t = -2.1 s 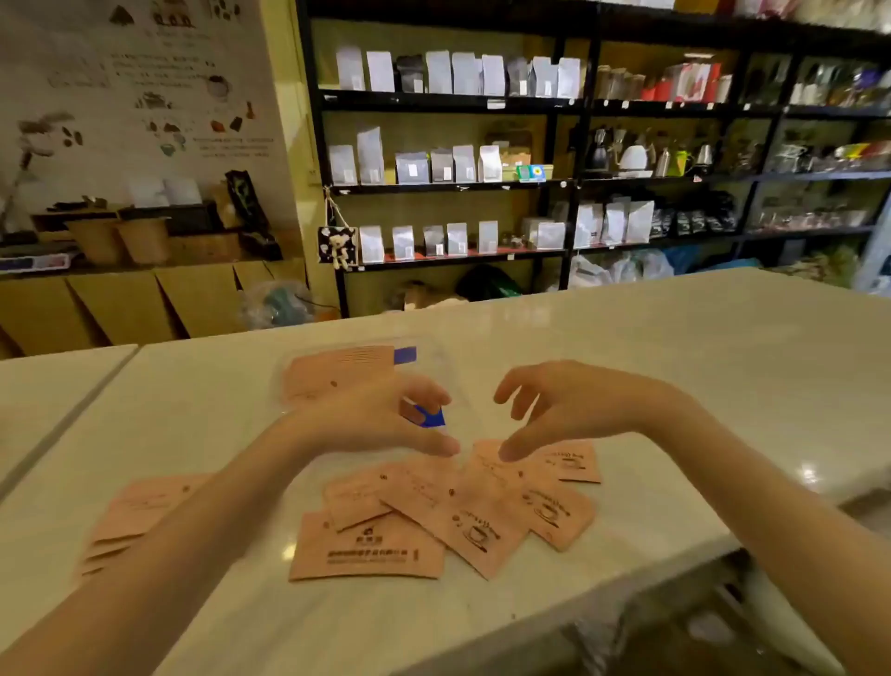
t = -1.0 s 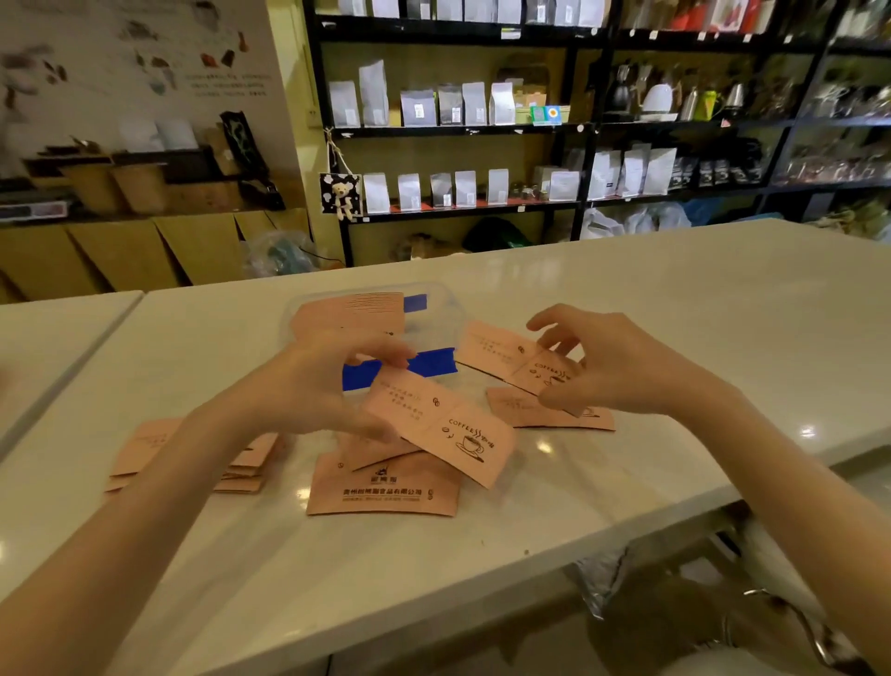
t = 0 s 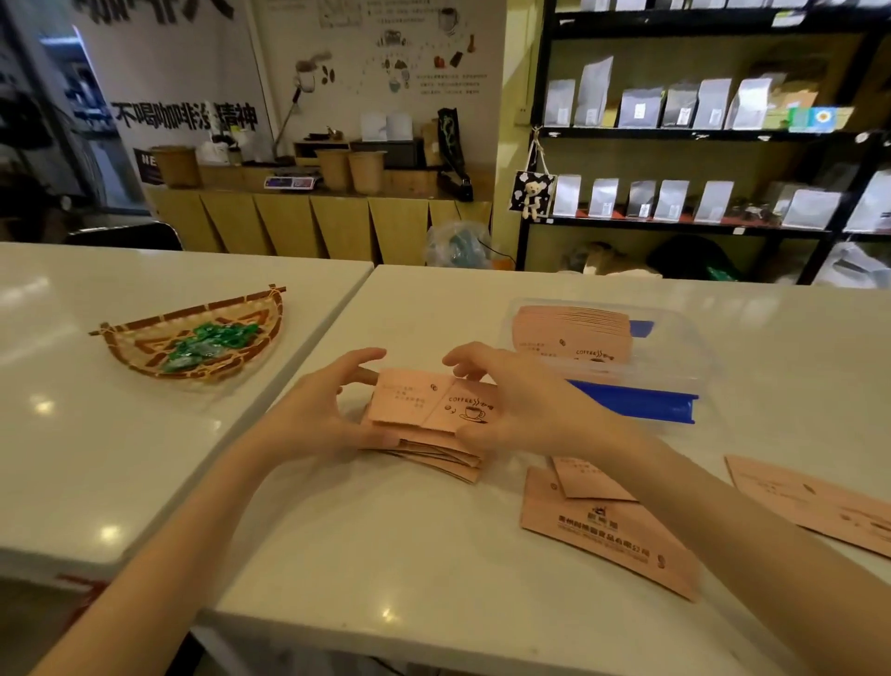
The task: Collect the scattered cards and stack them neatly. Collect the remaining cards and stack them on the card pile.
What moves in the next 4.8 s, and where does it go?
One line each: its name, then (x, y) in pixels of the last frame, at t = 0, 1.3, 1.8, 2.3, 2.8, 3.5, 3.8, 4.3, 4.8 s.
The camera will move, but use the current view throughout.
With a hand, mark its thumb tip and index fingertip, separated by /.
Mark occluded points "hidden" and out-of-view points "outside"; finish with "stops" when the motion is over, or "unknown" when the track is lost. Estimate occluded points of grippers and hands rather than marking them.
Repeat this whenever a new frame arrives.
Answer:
brown card with coffee cup print: (590, 478) (631, 483) (613, 364) (449, 367) (433, 418) hidden hidden hidden hidden
brown card with company logo: (607, 531) (607, 531) (566, 449) (434, 412) hidden hidden hidden hidden hidden
brown card with coffee cup print: (813, 502) (813, 502) (813, 502) (813, 502) (813, 502) (813, 502) (813, 502) (822, 515) (796, 420)
left hand: (405, 435)/(394, 345) (581, 548)/(574, 468) (528, 474)/(518, 396) (407, 431)/(398, 375) (415, 452)/(404, 360) (805, 533)/(791, 411) (814, 545)/(779, 444) (793, 531)/(759, 460) (762, 445)/(717, 381)
right hand: (450, 430)/(435, 353) (670, 515)/(647, 465) (659, 407)/(654, 369) (486, 393)/(479, 360) (466, 442)/(457, 406) (812, 493)/(837, 398) (871, 558)/(888, 477) (880, 570)/(874, 507) (845, 456)/(841, 397)

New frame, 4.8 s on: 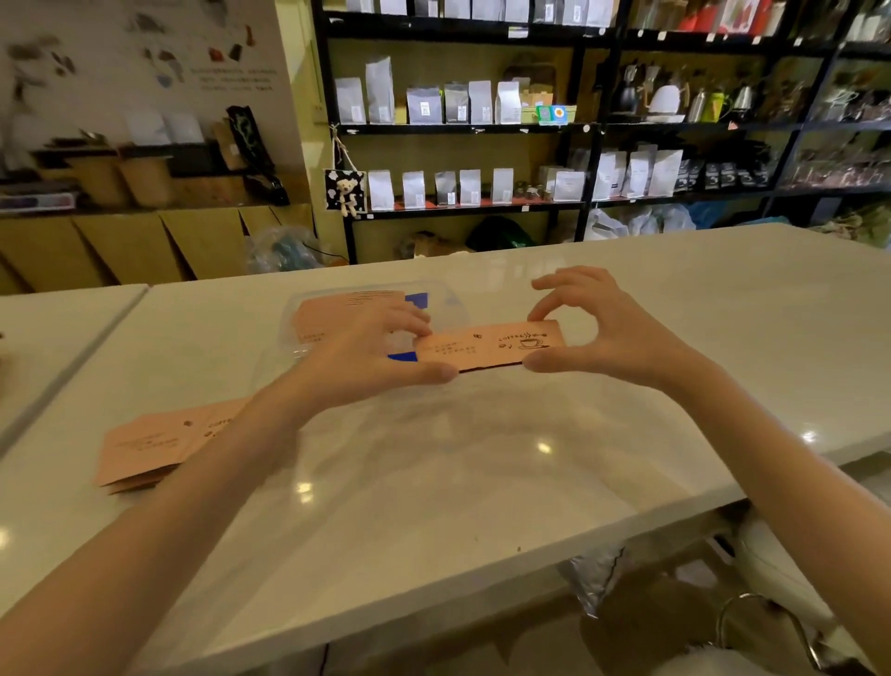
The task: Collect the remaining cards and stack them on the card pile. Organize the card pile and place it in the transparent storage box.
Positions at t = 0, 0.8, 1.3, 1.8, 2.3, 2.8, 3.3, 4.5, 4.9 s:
stack of brown paper cards: (170, 446) (170, 446) (170, 446) (199, 447) (197, 448) (286, 423) (302, 433) (305, 436) (308, 439)
brown card with coffee cup print: (490, 346) (197, 396) (181, 428) hidden hidden hidden hidden hidden hidden
left hand: (462, 371)/(444, 330) (140, 436)/(168, 373) (128, 426)/(153, 376) (148, 461)/(179, 429) (153, 481)/(178, 427) (266, 451)/(266, 390) (263, 468)/(250, 380) (270, 464)/(265, 407) (272, 459)/(273, 414)
right hand: (517, 363)/(519, 321) (223, 422)/(247, 366) (185, 397)/(181, 361) (185, 445)/(219, 419) (193, 459)/(216, 420) (301, 449)/(298, 384) (347, 459)/(339, 389) (351, 448)/(343, 386) (351, 441)/(341, 387)

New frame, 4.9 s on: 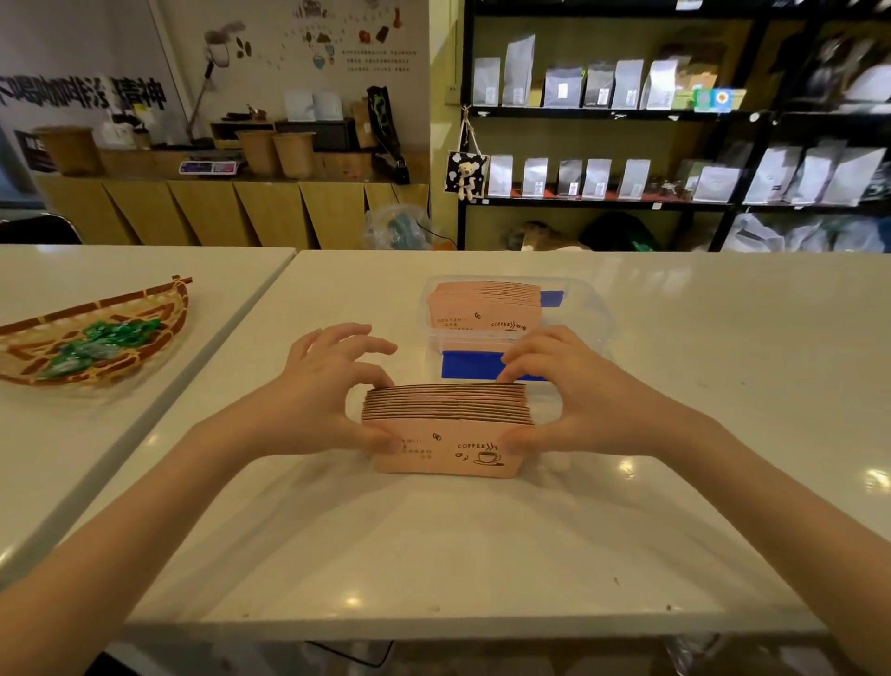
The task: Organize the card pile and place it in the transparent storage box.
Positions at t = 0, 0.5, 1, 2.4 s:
stack of brown paper cards: (447, 428) (484, 320) (486, 301) (489, 320)
left hand: (409, 439)/(410, 393) (441, 336)/(443, 294) (455, 310)/(452, 279) (457, 312)/(459, 283)
right hand: (491, 440)/(481, 380) (530, 345)/(533, 294) (519, 311)/(522, 275) (522, 255)/(530, 272)

